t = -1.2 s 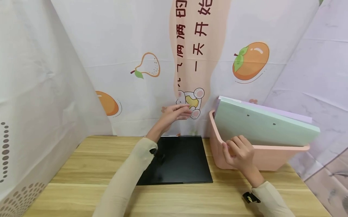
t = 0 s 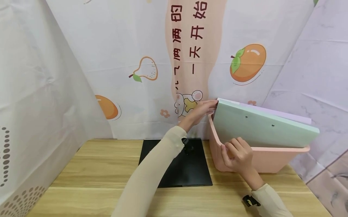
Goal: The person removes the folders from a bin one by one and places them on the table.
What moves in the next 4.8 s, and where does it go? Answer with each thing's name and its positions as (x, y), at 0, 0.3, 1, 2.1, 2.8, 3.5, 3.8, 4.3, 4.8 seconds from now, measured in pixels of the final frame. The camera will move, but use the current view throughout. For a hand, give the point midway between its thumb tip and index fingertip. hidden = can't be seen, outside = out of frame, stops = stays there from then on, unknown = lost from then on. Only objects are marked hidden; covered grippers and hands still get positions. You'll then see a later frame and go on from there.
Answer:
mint green folder: (258, 133) (258, 133) (257, 135) (256, 134) (257, 134) (259, 132) (260, 130) (262, 126) (264, 125)
left hand: (218, 101) (217, 104) (222, 106) (222, 106) (221, 109) (224, 104) (224, 102) (223, 96) (223, 93)

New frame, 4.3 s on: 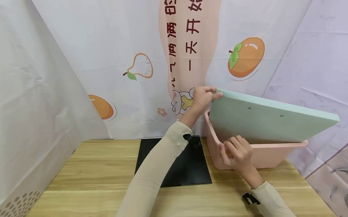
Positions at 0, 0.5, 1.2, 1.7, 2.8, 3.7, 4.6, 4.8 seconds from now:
mint green folder: (263, 124) (264, 122) (264, 122) (267, 114) (250, 100) (218, 97) (184, 109) (179, 112)
left hand: (222, 92) (221, 90) (221, 90) (218, 80) (192, 72) (159, 80) (126, 100) (122, 104)

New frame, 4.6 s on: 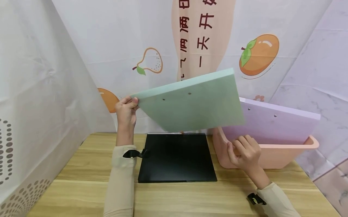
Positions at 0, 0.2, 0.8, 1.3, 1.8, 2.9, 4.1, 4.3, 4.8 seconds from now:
mint green folder: (193, 106) (188, 109) (177, 113) (173, 114) (171, 114) (171, 115) (171, 124) stops
left hand: (135, 94) (131, 98) (122, 106) (117, 106) (116, 107) (117, 108) (120, 107) stops

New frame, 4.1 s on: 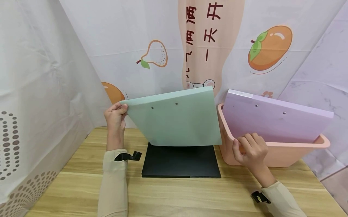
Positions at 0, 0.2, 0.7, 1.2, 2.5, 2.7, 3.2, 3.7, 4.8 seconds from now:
mint green folder: (175, 119) (176, 119) (175, 119) (172, 124) (172, 127) (174, 132) (175, 129) stops
left hand: (123, 102) (123, 101) (123, 100) (127, 100) (129, 103) (129, 104) (132, 105) stops

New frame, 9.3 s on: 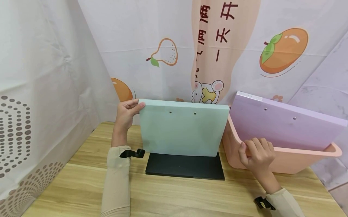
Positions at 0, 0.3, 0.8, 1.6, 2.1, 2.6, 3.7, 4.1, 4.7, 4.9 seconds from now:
mint green folder: (182, 128) (182, 128) (181, 132) (180, 133) (181, 135) (182, 138) (183, 139) (184, 141) stops
left hand: (142, 102) (141, 102) (141, 103) (142, 104) (144, 106) (148, 107) (147, 109) (148, 111) stops

